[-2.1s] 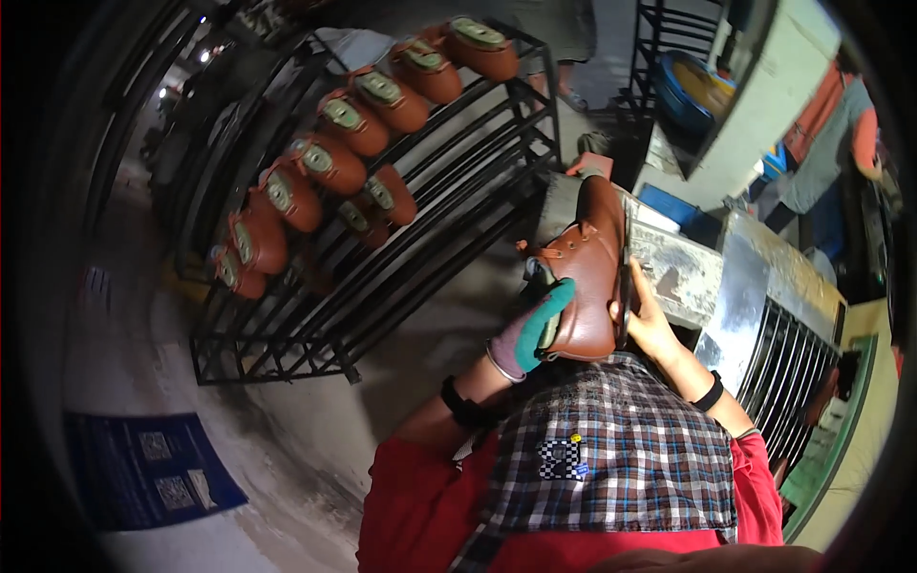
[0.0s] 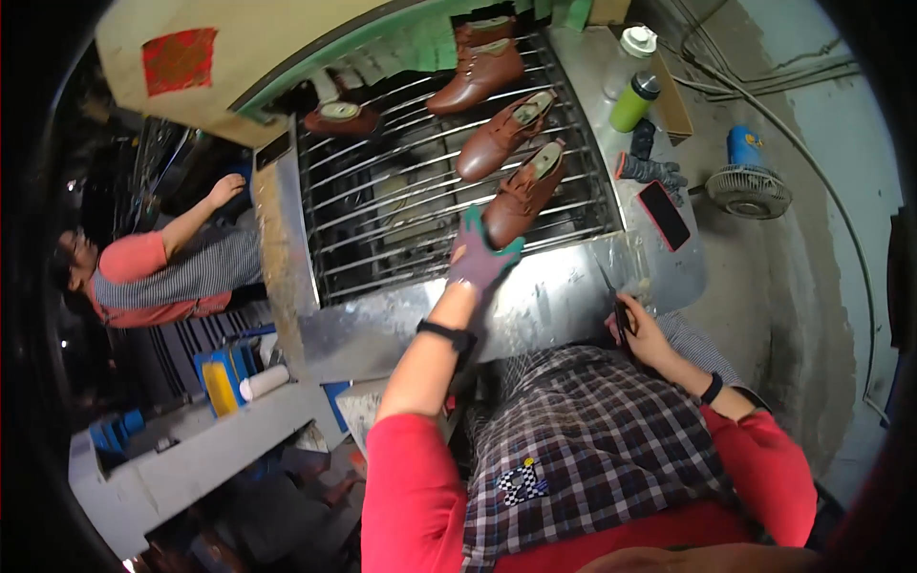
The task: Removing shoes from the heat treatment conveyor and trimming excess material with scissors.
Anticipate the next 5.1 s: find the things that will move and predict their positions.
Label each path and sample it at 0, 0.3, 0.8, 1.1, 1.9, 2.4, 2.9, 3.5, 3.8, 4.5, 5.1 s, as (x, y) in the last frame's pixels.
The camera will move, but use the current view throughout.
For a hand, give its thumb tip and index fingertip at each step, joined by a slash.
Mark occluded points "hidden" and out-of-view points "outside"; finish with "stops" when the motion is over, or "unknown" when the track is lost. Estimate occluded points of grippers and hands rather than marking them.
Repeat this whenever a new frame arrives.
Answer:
black-handled scissors: (618, 308) (625, 279) (544, 308) (530, 333) (519, 378) (503, 390) (480, 314) (481, 322) (485, 336) (454, 450) (458, 446)
brown leather shoe: (523, 196) (531, 187) (487, 215) (423, 336) (450, 394) (428, 409) (355, 449) (317, 489) (313, 520) outside outside
left hand: (512, 251)/(465, 212) (546, 200)/(512, 179) (496, 251)/(446, 232) (420, 325)/(437, 300) (488, 385)/(501, 370) (486, 389)/(496, 374) (406, 384)/(426, 354) (365, 388)/(391, 363) (368, 431)/(370, 396) (483, 569)/(472, 564) outside
right hand: (611, 330)/(611, 297) (623, 297)/(629, 263) (578, 329)/(551, 291) (575, 341)/(537, 312) (555, 380)/(513, 368) (555, 359)/(501, 375) (482, 319)/(471, 317) (474, 329)/(472, 355) (471, 363)/(459, 342) (474, 465)/(449, 434) (469, 464)/(458, 431)

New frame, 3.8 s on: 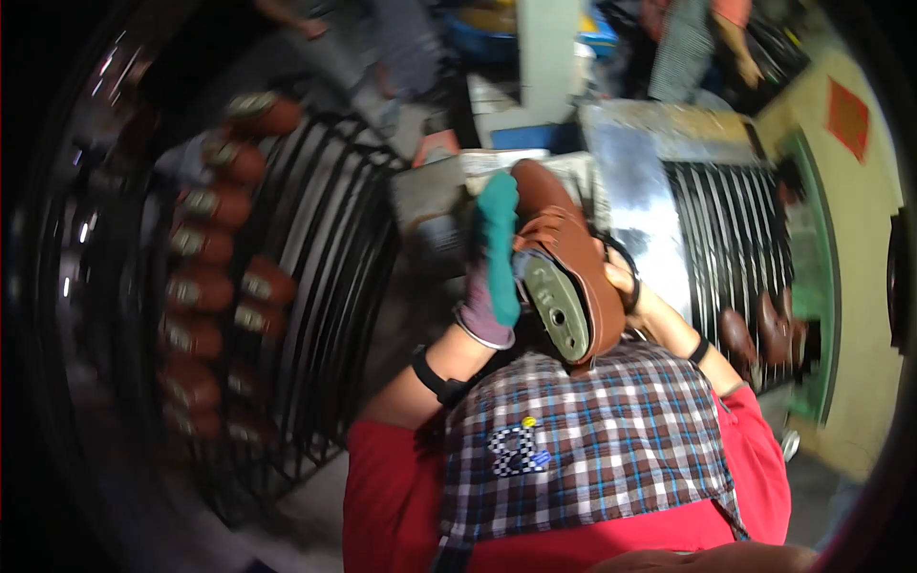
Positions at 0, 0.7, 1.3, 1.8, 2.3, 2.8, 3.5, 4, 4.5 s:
black-handled scissors: (616, 262) (472, 307) (467, 306) (517, 295) (572, 310) (618, 322) (638, 343) (656, 289) (637, 316)
brown leather shoe: (566, 265) (328, 438) (270, 415) (249, 372) (268, 271) (318, 286) stops
brown leather shoe: (738, 340) (738, 340) (738, 340) (738, 340) (738, 340) (738, 340) (656, 145) (597, 174) (541, 250)
left hand: (491, 222)/(512, 199) (353, 426)/(345, 411) (285, 414)/(282, 402) (302, 353)/(299, 344) (282, 235)/(280, 250) (468, 243)/(455, 215) (676, 182)/(676, 136) (624, 148)/(655, 167) (600, 227)/(611, 246)
right hand: (605, 268)/(576, 242) (485, 336)/(474, 290) (467, 329)/(474, 294) (514, 311)/(520, 290) (583, 334)/(588, 320) (608, 320)/(620, 305) (625, 348)/(649, 335) (645, 322)/(670, 290) (650, 351)/(660, 319)

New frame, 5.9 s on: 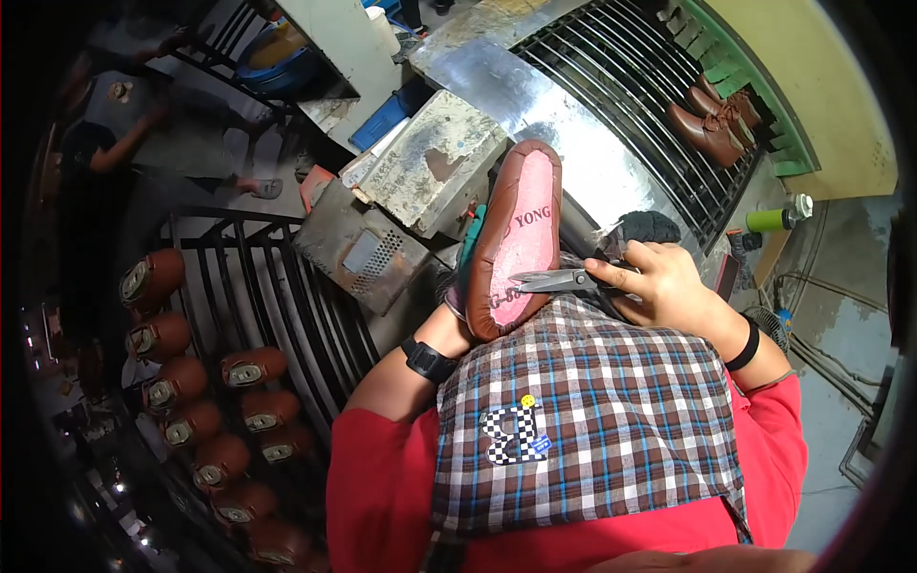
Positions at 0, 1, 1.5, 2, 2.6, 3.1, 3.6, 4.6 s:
black-handled scissors: (573, 281) (590, 208) (574, 194) (479, 255) (557, 231) (596, 274) (611, 234) (615, 326)
brown leather shoe: (514, 239) (512, 205) (503, 218) (389, 331) (238, 285) (262, 364) stops
brown leather shoe: (705, 133) (705, 133) (705, 133) (705, 133) (705, 133) (705, 133) (705, 133) (663, 120)
left hand: (515, 244)/(541, 245) (499, 211)/(512, 183) (449, 244)/(442, 179) (408, 318)/(418, 286) (273, 251)/(282, 268) (286, 246)/(270, 275) (471, 165)/(447, 129) (631, 154)/(612, 131)
right hand: (619, 295)/(589, 263) (599, 199)/(567, 205) (554, 182)/(514, 193) (476, 283)/(460, 234) (558, 252)/(552, 237) (597, 274)/(590, 274) (603, 256)/(618, 232) (605, 336)/(621, 310)

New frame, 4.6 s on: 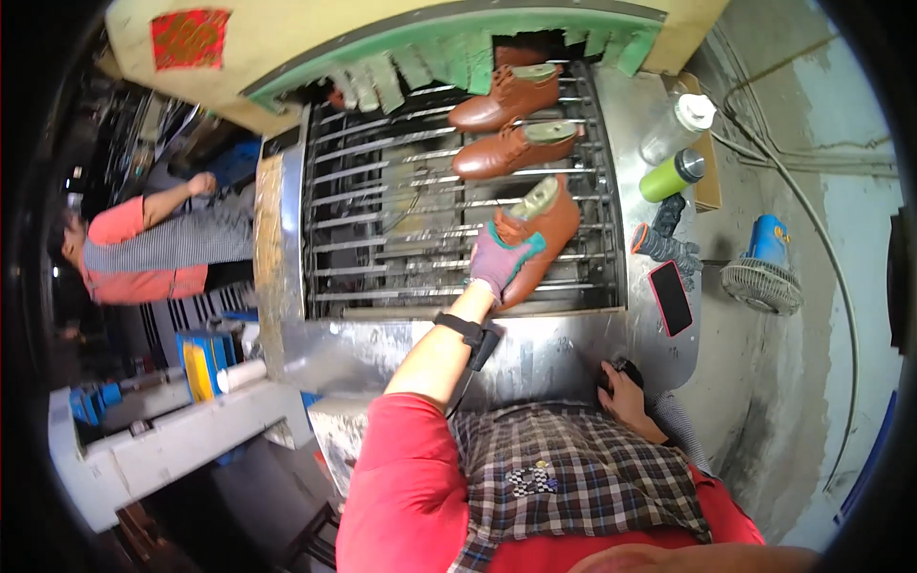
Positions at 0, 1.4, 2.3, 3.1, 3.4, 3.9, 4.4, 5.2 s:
black-handled scissors: (608, 378) (463, 449) (469, 366) (408, 409) (440, 394) (497, 301) (552, 384) (588, 337)
brown leather shoe: (534, 236) (418, 418) (402, 436) (414, 484) (463, 498) hidden hidden hidden
left hand: (535, 241)/(508, 224) (433, 431)/(444, 416) (400, 418)/(417, 400) (436, 451)/(431, 427) (469, 491)/(461, 489) (491, 509)/(494, 512) (472, 482)/(466, 477) (504, 193)/(459, 143)
right hand: (603, 391)/(606, 362) (498, 453)/(452, 440) (477, 373)/(459, 361) (432, 429)/(396, 396) (455, 405)/(430, 385) (492, 307)/(508, 300) (562, 401)/(554, 378) (599, 357)/(596, 328)

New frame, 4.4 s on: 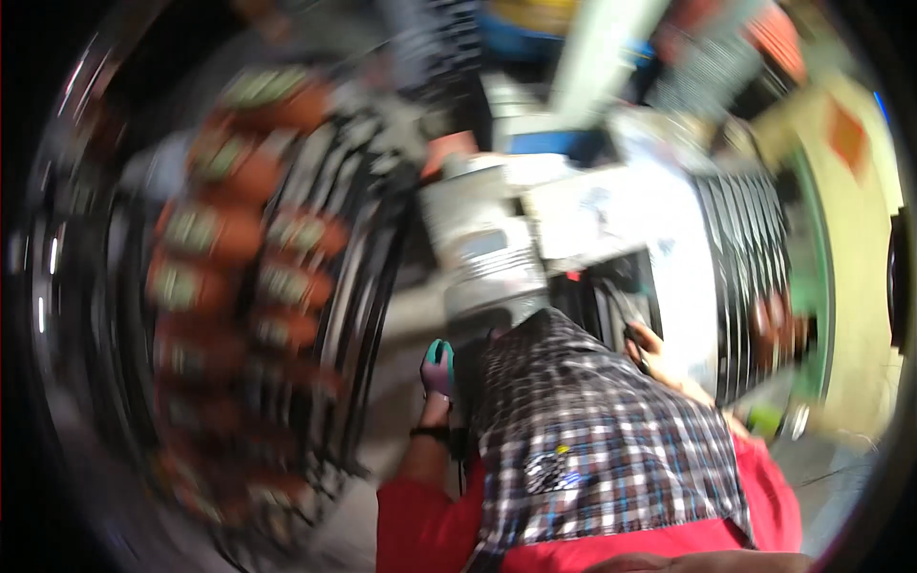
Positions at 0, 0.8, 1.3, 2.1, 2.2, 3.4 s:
black-handled scissors: (628, 327) (657, 330) (678, 339) (681, 271) (681, 272) (637, 296)
brown leather shoe: (764, 329) (764, 329) (737, 187) (613, 239) (612, 244) (593, 251)
left hand: (444, 348)/(440, 340) (715, 194)/(723, 145) (727, 180)/(717, 172) (619, 240)/(638, 243) (618, 243)/(637, 246) (607, 269)/(624, 257)
right hand: (627, 344)/(626, 325) (651, 350)/(665, 329) (673, 342)/(683, 326) (711, 296)/(703, 264) (712, 295)/(703, 265) (667, 319)/(651, 283)

